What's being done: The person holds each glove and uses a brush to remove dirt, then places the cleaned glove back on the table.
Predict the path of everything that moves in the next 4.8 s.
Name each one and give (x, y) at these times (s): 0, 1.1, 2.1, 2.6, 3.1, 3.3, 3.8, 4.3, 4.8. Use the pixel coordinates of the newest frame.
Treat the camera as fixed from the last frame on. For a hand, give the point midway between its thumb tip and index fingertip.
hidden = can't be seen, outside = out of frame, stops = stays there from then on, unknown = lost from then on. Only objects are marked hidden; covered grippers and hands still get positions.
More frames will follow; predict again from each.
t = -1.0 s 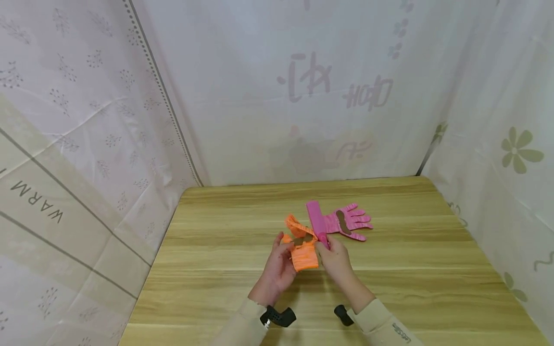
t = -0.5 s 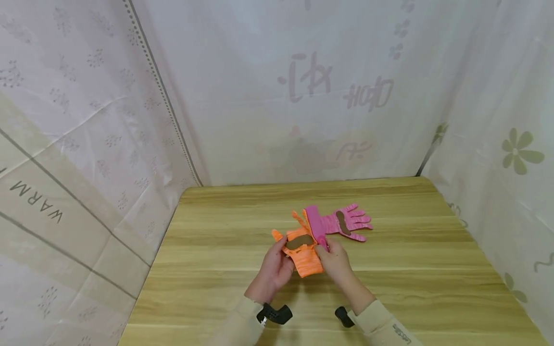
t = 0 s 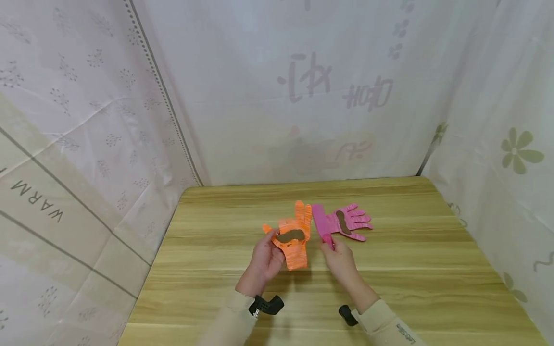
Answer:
pink brush: (322, 225) (292, 241) (292, 235) (288, 237) (294, 234) (297, 232) (288, 230) (289, 234) (298, 230)
right hand: (331, 245) (307, 250) (309, 247) (307, 250) (313, 248) (312, 244) (305, 246) (308, 248) (314, 244)

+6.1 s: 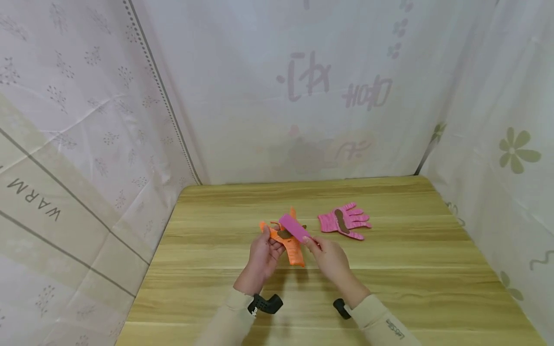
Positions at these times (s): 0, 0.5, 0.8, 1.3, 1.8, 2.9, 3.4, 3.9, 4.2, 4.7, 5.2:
pink brush: (297, 231) (289, 227) (285, 233) (292, 234) (295, 229) (292, 231) (292, 224) (284, 232) (285, 233) (290, 232) (294, 223)

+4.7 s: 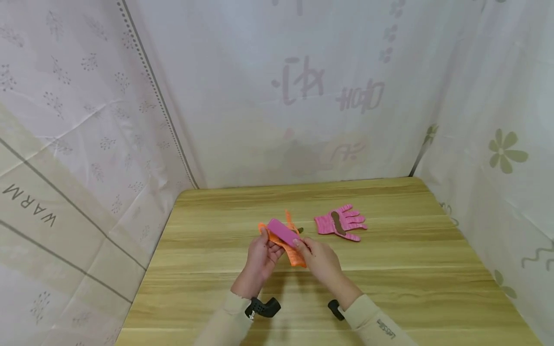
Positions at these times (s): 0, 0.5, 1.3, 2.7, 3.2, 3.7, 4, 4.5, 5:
pink brush: (287, 235) (290, 225) (280, 231) (285, 224) (283, 234) (291, 229) (285, 225) (286, 236) (293, 224)

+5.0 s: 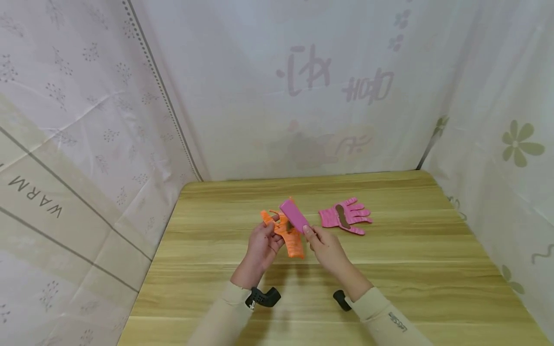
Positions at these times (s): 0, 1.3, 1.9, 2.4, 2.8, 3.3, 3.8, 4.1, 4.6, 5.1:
orange knit glove: (287, 231) (285, 233) (293, 232) (293, 232) (292, 234) (289, 240) (286, 243) (284, 240) (289, 238) (287, 235)
pink brush: (297, 218) (294, 226) (291, 223) (292, 223) (289, 224) (291, 232) (295, 233) (297, 232) (287, 226) (290, 229)
left hand: (286, 218) (283, 219) (291, 222) (297, 220) (295, 223) (293, 227) (289, 228) (286, 226) (294, 226) (293, 221)

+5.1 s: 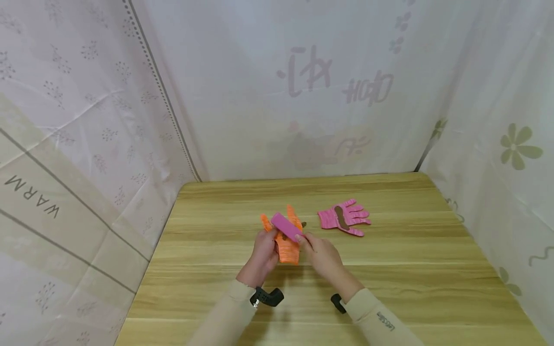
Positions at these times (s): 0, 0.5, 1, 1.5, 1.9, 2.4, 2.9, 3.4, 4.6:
pink brush: (289, 230) (296, 230) (300, 226) (291, 226) (297, 226) (309, 220) (292, 225) (301, 227) (297, 227)
right hand: (308, 241) (314, 239) (319, 238) (310, 239) (316, 239) (324, 236) (310, 236) (319, 239) (314, 236)

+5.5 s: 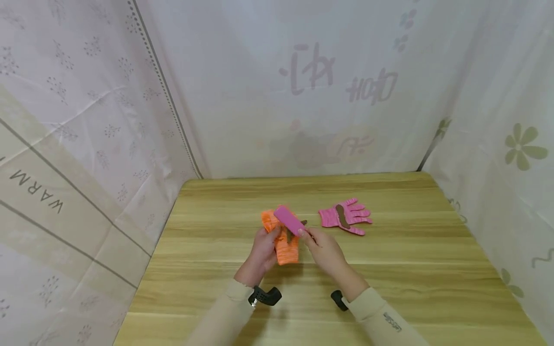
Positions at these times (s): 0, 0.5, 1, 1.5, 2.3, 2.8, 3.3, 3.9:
pink brush: (292, 223) (295, 230) (296, 231) (298, 230) (297, 233) (301, 230) stops
right hand: (309, 235) (316, 245) (315, 243) (318, 243) (318, 246) (321, 244) (318, 237) (318, 239)

